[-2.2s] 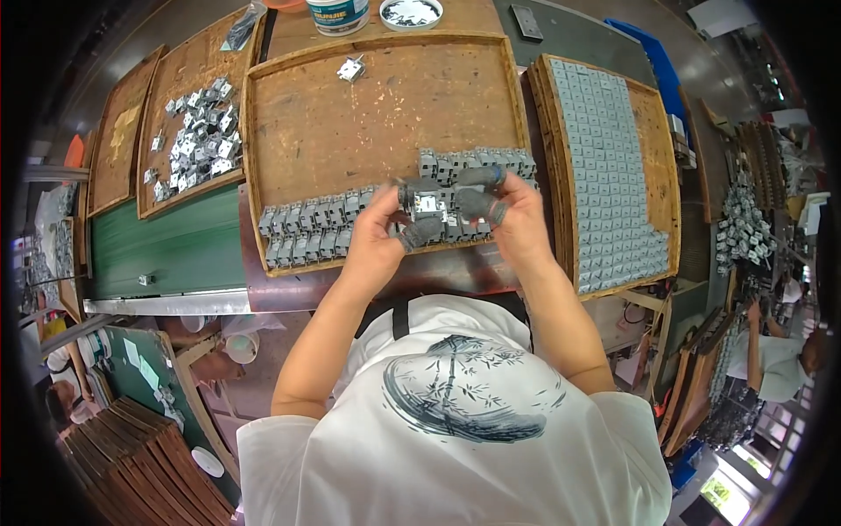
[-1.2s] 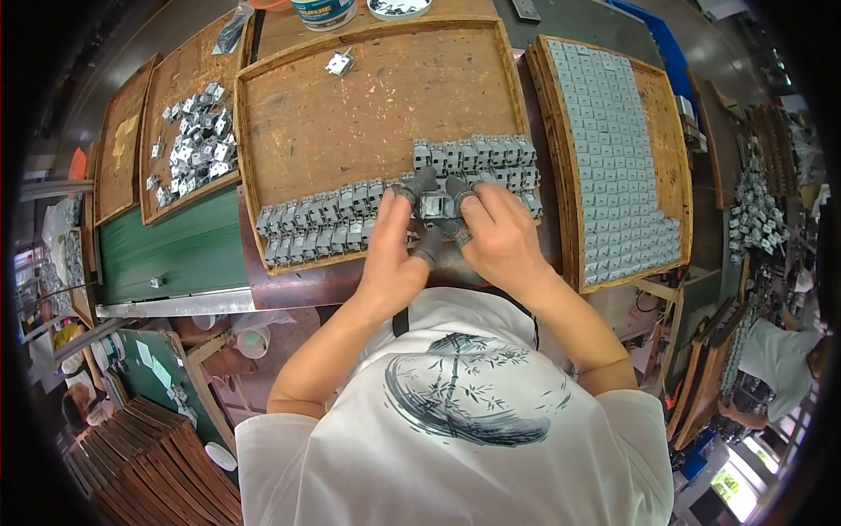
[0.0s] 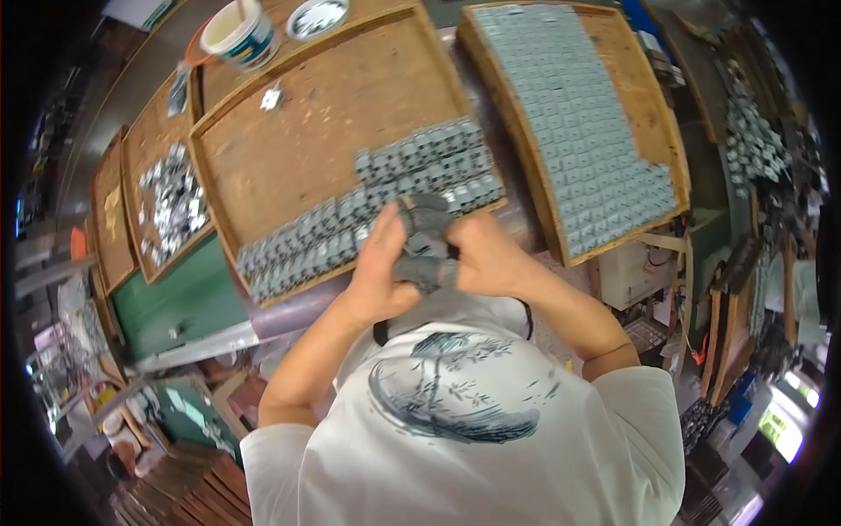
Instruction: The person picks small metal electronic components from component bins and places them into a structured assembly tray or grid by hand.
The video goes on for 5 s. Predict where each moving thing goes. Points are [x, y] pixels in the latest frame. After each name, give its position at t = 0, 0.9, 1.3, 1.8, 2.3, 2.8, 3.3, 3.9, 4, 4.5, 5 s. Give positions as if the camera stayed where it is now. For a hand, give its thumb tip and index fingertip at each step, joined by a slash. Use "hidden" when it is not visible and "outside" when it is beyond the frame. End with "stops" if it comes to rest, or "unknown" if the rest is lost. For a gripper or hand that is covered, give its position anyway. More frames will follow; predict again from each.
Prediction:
silver metal switch body: [420, 245] [342, 167] [342, 171] [342, 171] [342, 171] [342, 171] [342, 171] hidden hidden hidden hidden
gray plastic cover: [434, 247] [344, 177] [345, 183] [345, 183] [345, 183] [345, 183] [345, 183] hidden hidden hidden hidden
silver metal switch body: [272, 99] [272, 99] [272, 99] [289, 93] [314, 189] [363, 240] [376, 239] [353, 191] [336, 192] [314, 182] [309, 169]
gray plastic cover: hidden [664, 161] [613, 141] [450, 161] [389, 176] [388, 232] [393, 243] [370, 196] [352, 194] [328, 182] [321, 171]
left hand: [433, 270]/[427, 220] [343, 187]/[354, 159] [286, 125]/[269, 108] [299, 97]/[282, 85] [331, 200]/[317, 171] [360, 260]/[359, 217] [391, 259]/[365, 199] [368, 214]/[347, 176] [354, 212]/[328, 169] [331, 197]/[302, 161] [315, 180]/[304, 159]
right hand: [420, 271]/[429, 245] [663, 157]/[669, 162] [610, 133]/[607, 124] [438, 160]/[436, 149] [383, 187]/[382, 163] [403, 242]/[403, 221] [391, 258]/[406, 231] [459, 223]/[457, 220] [457, 216]/[457, 217] [440, 212]/[448, 216] [441, 219]/[448, 223]

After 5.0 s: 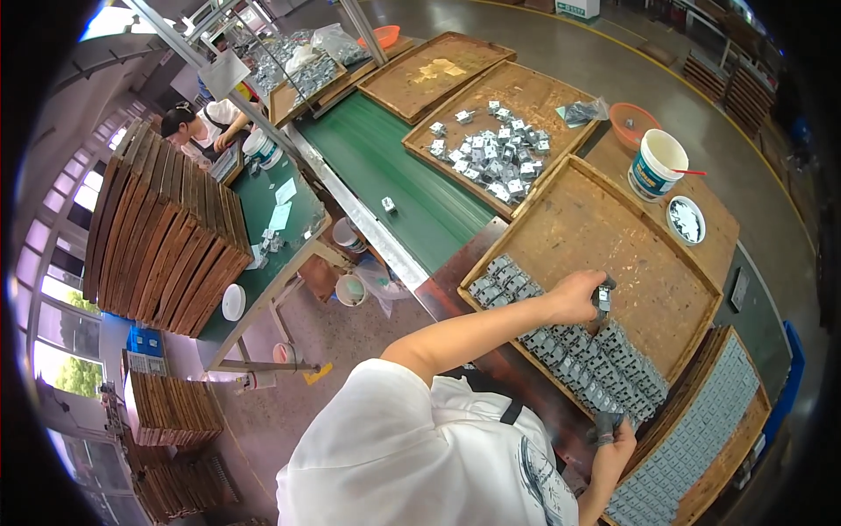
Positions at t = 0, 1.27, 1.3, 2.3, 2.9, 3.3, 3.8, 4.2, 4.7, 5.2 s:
silver metal switch body: [603, 297] [601, 313] [601, 312] [601, 318] [600, 317] [597, 316] [583, 308] [594, 309] [600, 313] [601, 318]
gray plastic cover: [603, 306] [600, 322] [600, 321] [597, 327] stops
gray plastic cover: hidden hidden hidden hidden hidden hidden hidden outside outside [685, 483]
left hand: [595, 305]/[605, 286] [591, 321]/[599, 308] [591, 321]/[600, 308] [589, 331]/[602, 313] [589, 328]/[602, 313] [584, 327]/[598, 309] [569, 320]/[592, 307] [573, 304]/[594, 298] [576, 312]/[596, 306] [508, 248]/[506, 223]
right hand: [604, 415]/[600, 419] [599, 416]/[596, 419] [599, 415]/[596, 418] [600, 411]/[598, 415] [630, 423]/[627, 426] [649, 434]/[644, 434] [672, 473]/[668, 470] [678, 525]/[680, 524] [667, 522]/[670, 524] [688, 489]/[694, 478]

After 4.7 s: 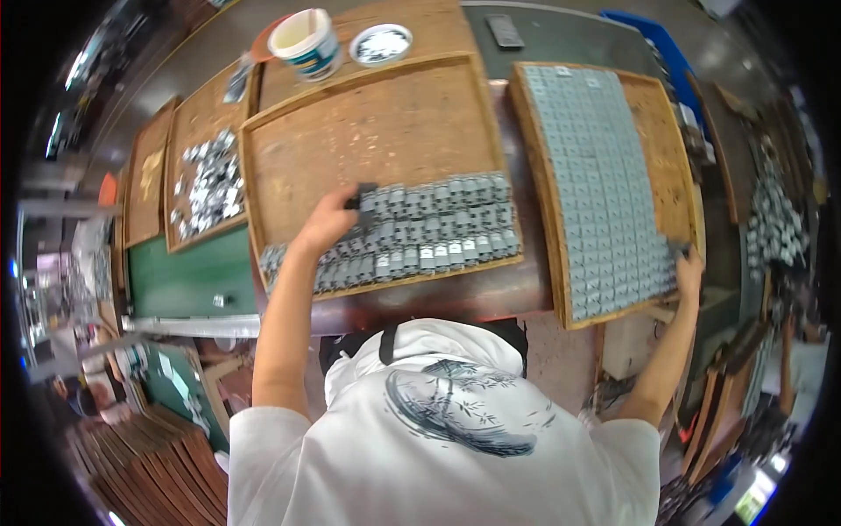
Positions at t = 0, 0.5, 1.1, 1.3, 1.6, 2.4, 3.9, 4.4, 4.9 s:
silver metal switch body: [221, 301] [221, 301] [236, 289] [250, 264] [304, 239] [343, 275] [396, 273] [397, 283] [345, 206]
gray plastic cover: [679, 249] [640, 209] [533, 200] [514, 201] [483, 218] [385, 267] [404, 278] [406, 288] [347, 217]
left hand: [353, 219]/[368, 193] [260, 247]/[242, 234] [243, 285]/[234, 277] [264, 258]/[251, 237] [329, 238]/[314, 205] [356, 285]/[352, 246] [397, 286]/[378, 256] [396, 294]/[395, 247] [329, 221]/[347, 193]
right hand: [674, 244]/[679, 240] [650, 211]/[646, 196] [523, 190]/[522, 177] [508, 191]/[506, 180] [477, 204]/[476, 193] [398, 273]/[402, 243] [408, 264]/[412, 252] [413, 299]/[425, 276] [678, 249]/[674, 244]

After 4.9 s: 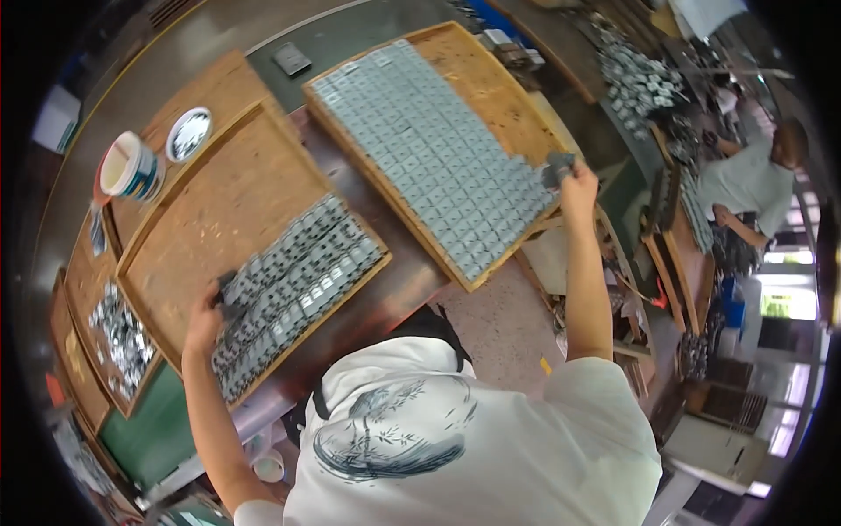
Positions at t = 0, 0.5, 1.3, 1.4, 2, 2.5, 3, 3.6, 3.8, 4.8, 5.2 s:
silver metal switch body: hidden hidden [126, 345] [127, 342] [191, 378] [248, 351] [273, 361] [221, 291] [220, 303] [210, 319] [210, 319]
gray plastic cover: [553, 174] [563, 156] [417, 173] [405, 180] [229, 348] [258, 342] [284, 359] [227, 300] [226, 313] [217, 327] [217, 327]
gray plastic cover: hidden hidden hidden hidden hidden hidden hidden hidden [557, 169] [503, 137] [351, 184]
left hand: [228, 309]/[231, 276] [234, 320]/[220, 281] [139, 343]/[131, 328] [137, 342]/[130, 327] [226, 361]/[203, 335] [284, 348]/[259, 324] [313, 362]/[272, 325] [226, 309]/[229, 278] [221, 317]/[222, 284] [156, 333]/[145, 327] [154, 323]/[146, 319]
right hand: [551, 161]/[545, 159] [555, 159]/[560, 150] [413, 171]/[411, 157] [399, 178]/[397, 164] [262, 341]/[252, 314] [293, 326]/[283, 315] [298, 363]/[304, 336] [465, 188]/[458, 190] [556, 160]/[550, 161] [505, 139]/[501, 124] [339, 185]/[338, 180]

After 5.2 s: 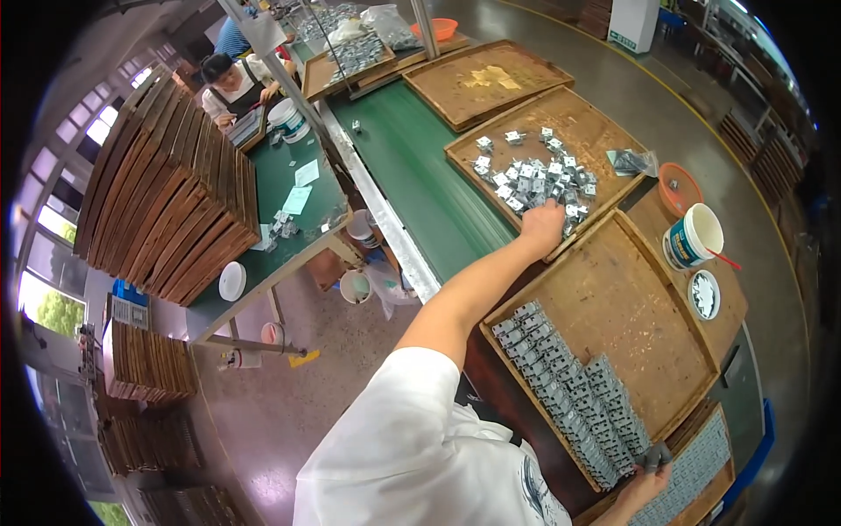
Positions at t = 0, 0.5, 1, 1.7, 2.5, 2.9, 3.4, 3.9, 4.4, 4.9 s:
silver metal switch body: [559, 214] [563, 241] [585, 382] [574, 412] [573, 403] [587, 414] [578, 398] [586, 405] [588, 325] hidden
gray plastic cover: [653, 459] [640, 473] [622, 450] [578, 434] [579, 412] [588, 424] [580, 407] [586, 415] [581, 332] hidden
left hand: [550, 229]/[554, 219] [557, 252]/[568, 234] [592, 392]/[605, 372] [563, 419]/[583, 402] [559, 412]/[584, 395] [562, 420]/[585, 405] [555, 407]/[567, 383] [563, 412]/[588, 383] [574, 325]/[592, 322] [583, 318]/[604, 302]
right hand: [655, 451]/[657, 447] [642, 463]/[647, 459] [617, 449]/[631, 436] [578, 445]/[591, 439] [575, 427]/[589, 420] [583, 428]/[594, 425] [570, 403]/[581, 401] [579, 414]/[581, 412] outside outside

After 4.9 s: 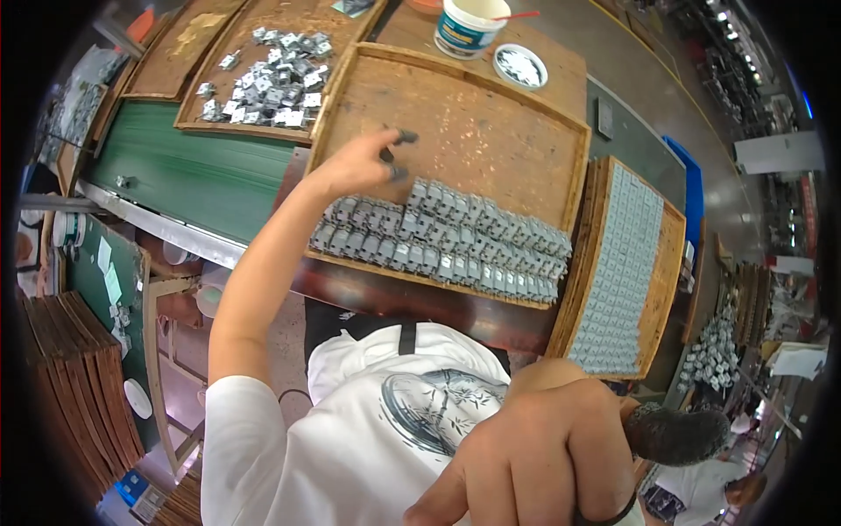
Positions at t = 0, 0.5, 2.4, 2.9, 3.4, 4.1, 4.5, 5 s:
silver metal switch body: [124, 181] [124, 181] [124, 181] [124, 181] [124, 181] [163, 181] [270, 109] [304, 107]
silver metal switch body: hidden hidden [305, 90] [281, 104] hidden hidden hidden hidden
left hand: [392, 168]/[405, 138] [304, 105]/[307, 99] [298, 103]/[306, 86] [267, 102]/[271, 78] [158, 157]/[149, 162] [191, 182]/[185, 169] [303, 135]/[304, 111] [308, 127]/[310, 105]
right hand: [700, 447]/[588, 485] [131, 437]/[313, 471] [398, 193]/[399, 263] [401, 189]/[371, 222] [450, 187]/[427, 211] [435, 216]/[424, 221] [476, 236]/[452, 245] [479, 240]/[461, 269]

